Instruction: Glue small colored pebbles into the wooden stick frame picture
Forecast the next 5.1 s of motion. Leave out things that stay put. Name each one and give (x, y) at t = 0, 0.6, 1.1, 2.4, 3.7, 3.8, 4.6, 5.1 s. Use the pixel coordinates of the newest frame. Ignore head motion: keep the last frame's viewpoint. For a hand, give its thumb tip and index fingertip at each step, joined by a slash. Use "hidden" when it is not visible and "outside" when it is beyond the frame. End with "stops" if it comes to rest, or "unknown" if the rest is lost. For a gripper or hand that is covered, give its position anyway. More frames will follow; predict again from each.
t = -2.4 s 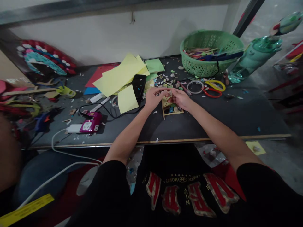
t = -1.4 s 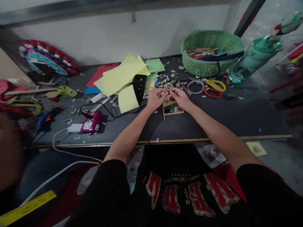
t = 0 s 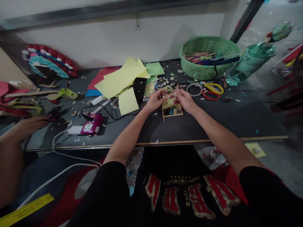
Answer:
left hand: (167, 97)/(167, 93) (169, 99)/(168, 98) (169, 100)/(167, 100) (168, 100)/(163, 100) (170, 100)/(163, 97) (171, 100)/(166, 97) (170, 98)/(169, 96) (171, 99)/(169, 98)
right hand: (175, 90)/(173, 93) (173, 94)/(170, 100) (171, 94)/(170, 99) (170, 93)/(170, 99) (172, 98)/(169, 102) (172, 97)/(170, 101) (170, 96)/(171, 95) (170, 98)/(171, 96)

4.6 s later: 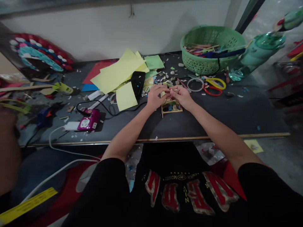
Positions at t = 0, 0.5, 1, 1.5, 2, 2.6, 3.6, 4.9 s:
right hand: (170, 91)/(170, 91) (170, 93)/(171, 91) (170, 95)/(171, 92) (169, 97)/(171, 93) (170, 95)/(171, 92) (168, 97)/(171, 93) stops

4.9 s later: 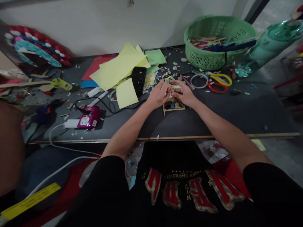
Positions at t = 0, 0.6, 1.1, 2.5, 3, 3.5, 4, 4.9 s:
left hand: (171, 92)/(169, 93) (170, 89)/(169, 88) (171, 91)/(169, 90) (172, 90)/(171, 88) (174, 92)/(175, 88) (173, 92)/(173, 89) (173, 90)/(174, 85) (175, 92)/(172, 89)
right hand: (170, 94)/(171, 84) (172, 92)/(172, 81) (171, 94)/(171, 82) (174, 92)/(170, 81) (175, 88)/(169, 83) (171, 93)/(169, 85) (176, 86)/(174, 86) (174, 88)/(172, 90)

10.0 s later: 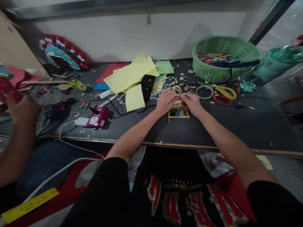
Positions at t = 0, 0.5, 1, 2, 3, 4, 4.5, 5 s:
left hand: (180, 98)/(179, 97) (178, 98)/(178, 99) (179, 98)/(179, 98) (176, 96)/(175, 97) (174, 97)/(176, 92) (178, 102)/(179, 97) (179, 102)/(178, 95) (178, 100)/(179, 93)
right hand: (180, 96)/(178, 97) (179, 97)/(177, 98) (180, 96)/(178, 99) (187, 90)/(182, 94) (182, 96)/(184, 97) (178, 100)/(179, 96) (178, 101)/(178, 93) (180, 96)/(182, 95)

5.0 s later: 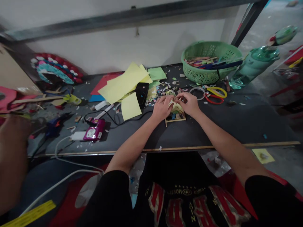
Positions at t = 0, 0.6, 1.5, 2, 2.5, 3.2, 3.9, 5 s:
white tape roll: (197, 93) (197, 93) (197, 93) (197, 93) (194, 91) (187, 92) (178, 93) (182, 95)
left hand: (172, 103)/(173, 97) (166, 102)/(169, 98) (165, 103)/(168, 98) (164, 103)/(167, 97) (164, 103)/(165, 98) (165, 104)/(164, 109) (164, 99)/(163, 102) (173, 102)/(174, 96)
right hand: (174, 99)/(176, 99) (177, 104)/(179, 105) (179, 110)/(179, 106) (179, 111)/(187, 109) (189, 94)/(191, 93) (187, 97)/(188, 96) (176, 103)/(179, 103) (178, 99)/(176, 99)

